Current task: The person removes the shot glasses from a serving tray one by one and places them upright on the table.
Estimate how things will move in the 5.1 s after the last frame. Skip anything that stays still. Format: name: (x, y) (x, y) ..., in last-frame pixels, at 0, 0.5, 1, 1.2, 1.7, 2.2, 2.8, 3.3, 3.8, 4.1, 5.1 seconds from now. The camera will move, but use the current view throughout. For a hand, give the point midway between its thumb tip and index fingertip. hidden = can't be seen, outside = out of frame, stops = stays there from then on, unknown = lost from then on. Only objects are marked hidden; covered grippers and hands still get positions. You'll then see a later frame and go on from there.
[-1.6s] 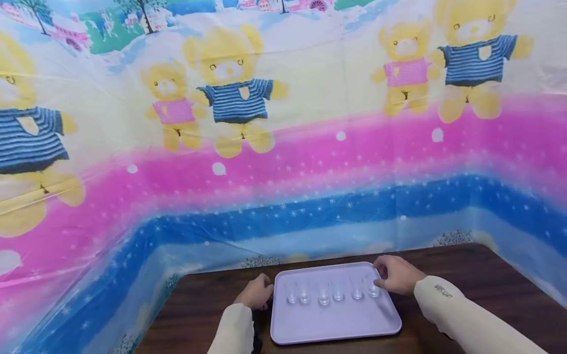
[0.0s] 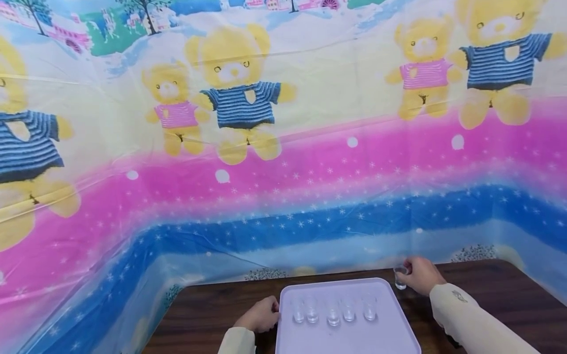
clear shot glass: (370, 311) (370, 311) (370, 311) (370, 311) (369, 308) (370, 307) (395, 281) (405, 289) (407, 289) (406, 289) hidden
right hand: (389, 268) (379, 263) (362, 282) (360, 289) (358, 293) (358, 291) (383, 274) (394, 278) (394, 278) (393, 277) (360, 284)

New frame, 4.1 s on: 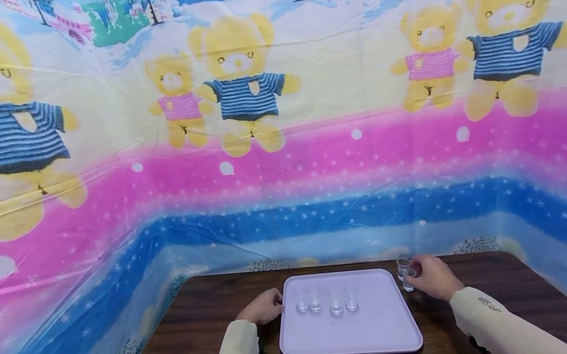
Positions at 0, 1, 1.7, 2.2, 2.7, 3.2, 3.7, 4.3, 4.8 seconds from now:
clear shot glass: (352, 301) (352, 301) (352, 300) (352, 300) (357, 295) (373, 288) (409, 285) (418, 291) (417, 291)
right hand: (396, 269) (363, 275) (342, 287) (343, 286) (347, 282) (362, 276) (397, 274) (404, 281) (404, 282)

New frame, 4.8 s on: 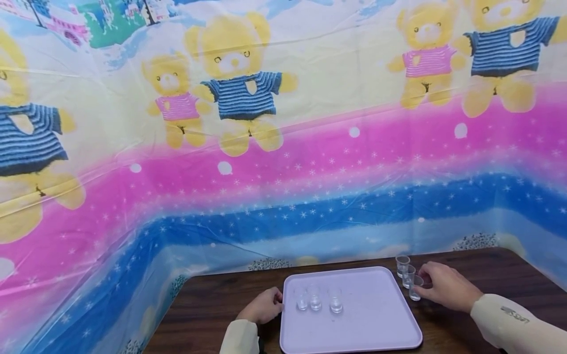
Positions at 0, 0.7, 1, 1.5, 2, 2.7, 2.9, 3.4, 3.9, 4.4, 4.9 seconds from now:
clear shot glass: (336, 302) (336, 302) (336, 302) (336, 302) (336, 302) (333, 300) (334, 300) (348, 296) (368, 294) (391, 289) (414, 294)
right hand: (403, 279) (377, 265) (360, 270) (337, 279) (327, 284) (323, 288) (324, 289) (337, 283) (356, 282) (379, 278) (401, 283)

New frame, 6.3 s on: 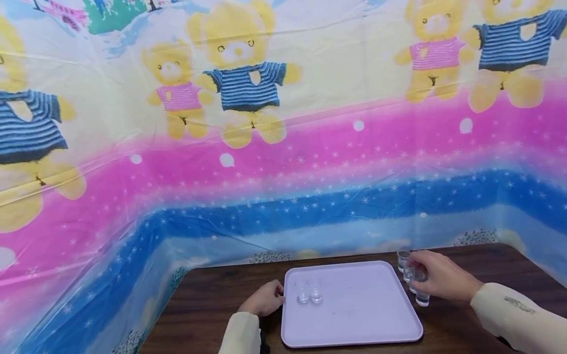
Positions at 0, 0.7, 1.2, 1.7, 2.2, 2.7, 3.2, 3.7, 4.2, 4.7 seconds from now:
clear shot glass: (316, 293) (316, 293) (316, 293) (317, 292) (319, 291) (331, 288) (359, 289) (387, 289) (417, 299) (429, 303)
right hand: (395, 270) (353, 271) (323, 273) (306, 277) (307, 279) (321, 278) (347, 280) (373, 278) (402, 285) (414, 291)

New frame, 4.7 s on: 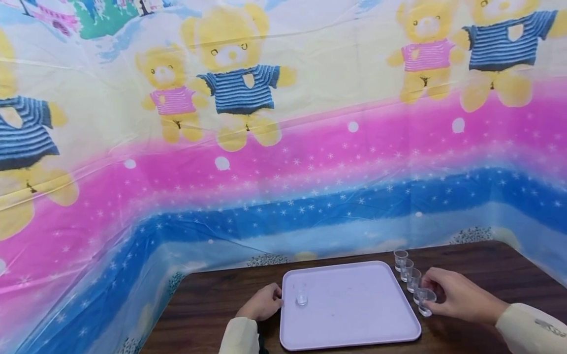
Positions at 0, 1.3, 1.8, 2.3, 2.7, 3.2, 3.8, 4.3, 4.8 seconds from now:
clear shot glass: (301, 295) (301, 295) (301, 295) (301, 295) (301, 295) (301, 295) (300, 293) (301, 294) (311, 287)
right hand: (410, 290) (380, 271) (354, 269) (334, 268) (316, 274) (300, 279) (289, 281) (290, 283) (299, 278)

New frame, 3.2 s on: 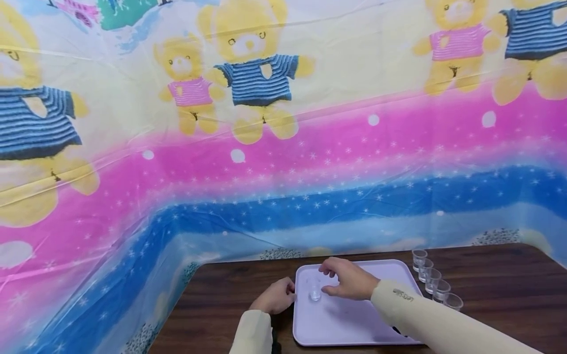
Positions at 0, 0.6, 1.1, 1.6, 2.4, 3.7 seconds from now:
clear shot glass: (315, 290) (313, 289) (314, 290) (325, 284) (356, 277) (453, 315)
right hand: (314, 276) (303, 277) (304, 279) (312, 274) (342, 268) (432, 301)

